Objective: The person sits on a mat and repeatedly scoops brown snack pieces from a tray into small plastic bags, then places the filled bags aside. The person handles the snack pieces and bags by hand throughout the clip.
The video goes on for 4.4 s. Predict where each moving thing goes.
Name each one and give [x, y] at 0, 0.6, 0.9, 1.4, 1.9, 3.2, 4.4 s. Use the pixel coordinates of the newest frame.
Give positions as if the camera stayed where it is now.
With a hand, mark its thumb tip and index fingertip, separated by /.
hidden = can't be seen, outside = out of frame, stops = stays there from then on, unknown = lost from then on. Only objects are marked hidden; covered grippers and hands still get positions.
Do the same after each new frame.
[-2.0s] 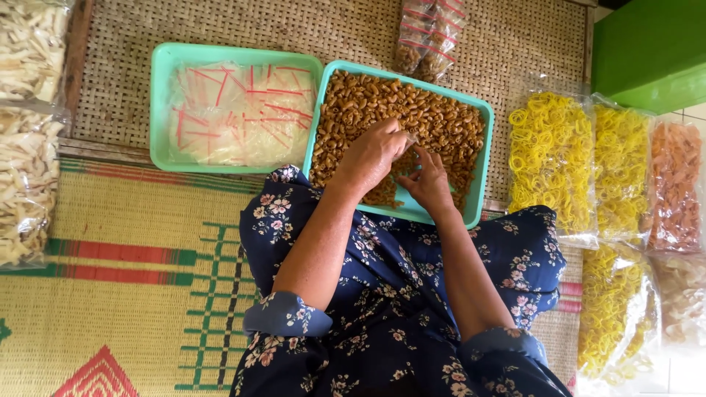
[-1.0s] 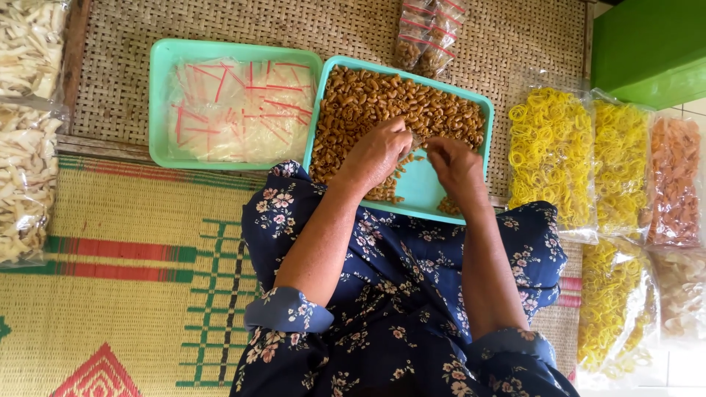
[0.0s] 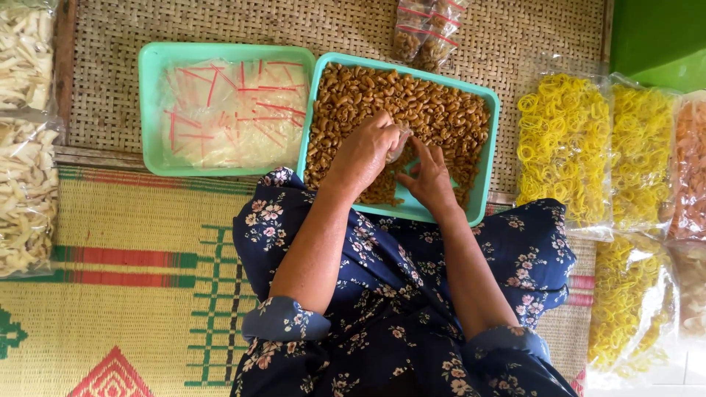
small clear zip bag with red seal: [398, 144] [397, 151] [399, 158] [393, 158] [393, 160] [398, 165] [436, 157]
left hand: [385, 143]/[385, 152] [386, 145]/[385, 158] [392, 150]/[391, 161] [393, 150]/[386, 164] [387, 146]/[383, 161] [396, 153]/[393, 166] [417, 157]/[420, 140]
right hand: [399, 179]/[414, 140] [414, 166]/[414, 159] [422, 145]/[422, 139] [418, 166]/[423, 145] [401, 167]/[409, 140] [407, 165]/[403, 151] [433, 160]/[432, 150]

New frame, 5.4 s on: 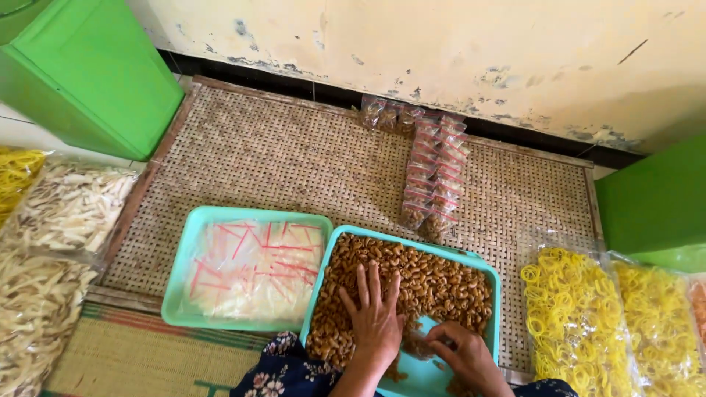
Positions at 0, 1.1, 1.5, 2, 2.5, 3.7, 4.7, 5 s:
small clear zip bag with red seal: [417, 342] [402, 126] stops
small clear zip bag with red seal: hidden hidden hidden hidden hidden [297, 255] [388, 303] [391, 317]
left hand: [405, 315]/[397, 270] [414, 336]/[404, 275] [413, 333]/[404, 275] [420, 316]/[417, 268] [327, 262]/[348, 235] [293, 251]/[293, 249] [374, 284]/[380, 273] [377, 303]/[383, 288]
right hand: [429, 344]/[428, 341] [413, 125]/[415, 125] [423, 115]/[416, 105] [493, 287]/[482, 286] [505, 344]/[496, 340] [496, 347]/[489, 340] [408, 388]/[405, 378] [418, 377]/[418, 361]

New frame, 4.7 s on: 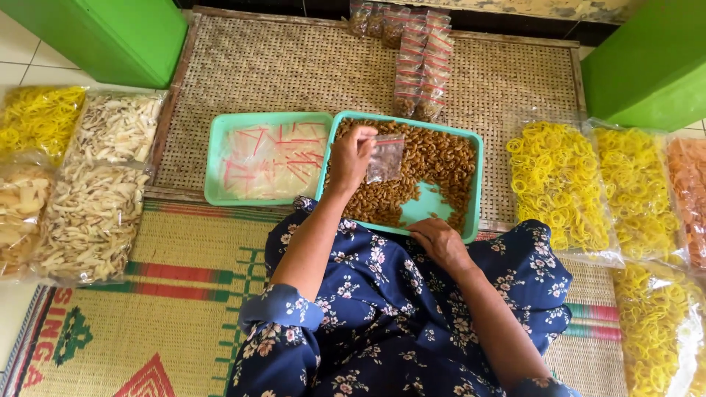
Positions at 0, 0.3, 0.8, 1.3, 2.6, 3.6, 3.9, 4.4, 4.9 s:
small clear zip bag with red seal: [384, 158] [388, 174] [412, 195] [400, 199] [401, 210] [416, 199] [395, 171] [393, 170] [398, 176]
left hand: [370, 143]/[374, 132] [375, 164]/[379, 150] [405, 187]/[406, 184] [406, 198]/[397, 194] [395, 201]/[414, 174] [403, 197]/[411, 202] [384, 175]/[389, 176] [382, 173]/[391, 171] [386, 178]/[390, 181]
right hand: [408, 232]/[405, 226] [416, 223]/[415, 210] [412, 193]/[410, 192] [417, 208]/[415, 193] [417, 205]/[410, 201] [426, 191]/[419, 191] [436, 225]/[441, 197] [406, 211]/[415, 180] [407, 200]/[406, 190]

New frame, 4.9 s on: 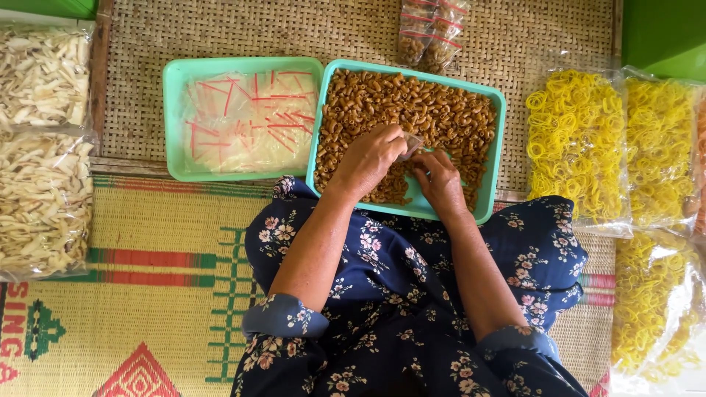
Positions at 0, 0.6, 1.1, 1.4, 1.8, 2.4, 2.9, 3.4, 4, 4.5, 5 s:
left hand: [395, 149]/[400, 153] [401, 153]/[404, 159] [398, 144]/[398, 155] [397, 144]/[394, 154] [396, 144]/[392, 158] [396, 146]/[392, 159] [400, 147]/[402, 159] [398, 139]/[390, 157] [393, 151]/[393, 161] [396, 159]/[397, 167] [394, 162]/[400, 170]
right hand: [414, 168]/[414, 158] [429, 151]/[428, 145] [425, 180]/[433, 149] [421, 203]/[437, 165] [404, 187]/[417, 150] [420, 172]/[417, 164] [412, 149]/[406, 137] [424, 196]/[438, 160] [411, 177]/[415, 159] [411, 179]/[412, 170] [420, 162]/[420, 153]

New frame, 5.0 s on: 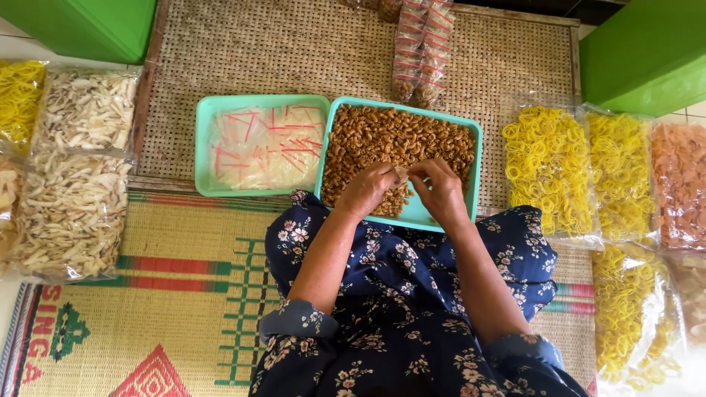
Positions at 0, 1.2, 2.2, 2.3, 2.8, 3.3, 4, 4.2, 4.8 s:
small clear zip bag with red seal: [399, 175] [409, 155] [395, 162] stops
left hand: [389, 177]/[394, 184] [400, 160]/[402, 168] [384, 166]/[385, 173] stops
right hand: [411, 177]/[410, 169] [406, 206]/[419, 179] [405, 191]/[405, 185] [412, 183]/[413, 176] [406, 161]/[404, 147] [404, 211]/[415, 176] [401, 188]/[406, 172] [409, 185]/[408, 178] [394, 157]/[386, 144]

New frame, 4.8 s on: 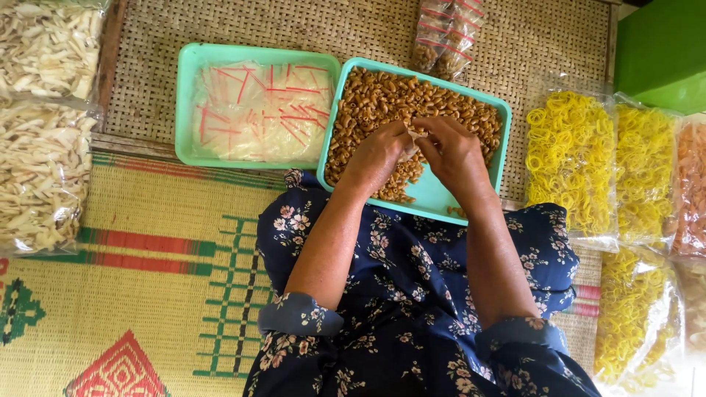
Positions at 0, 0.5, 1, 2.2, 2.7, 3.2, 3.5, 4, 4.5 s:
right hand: [420, 138]/[413, 121] [420, 196]/[434, 162] [410, 175]/[420, 151] [423, 141]/[421, 122] [414, 194]/[428, 161] [416, 173]/[420, 156] [425, 170]/[422, 164] [431, 142]/[430, 122] [411, 187]/[427, 152]

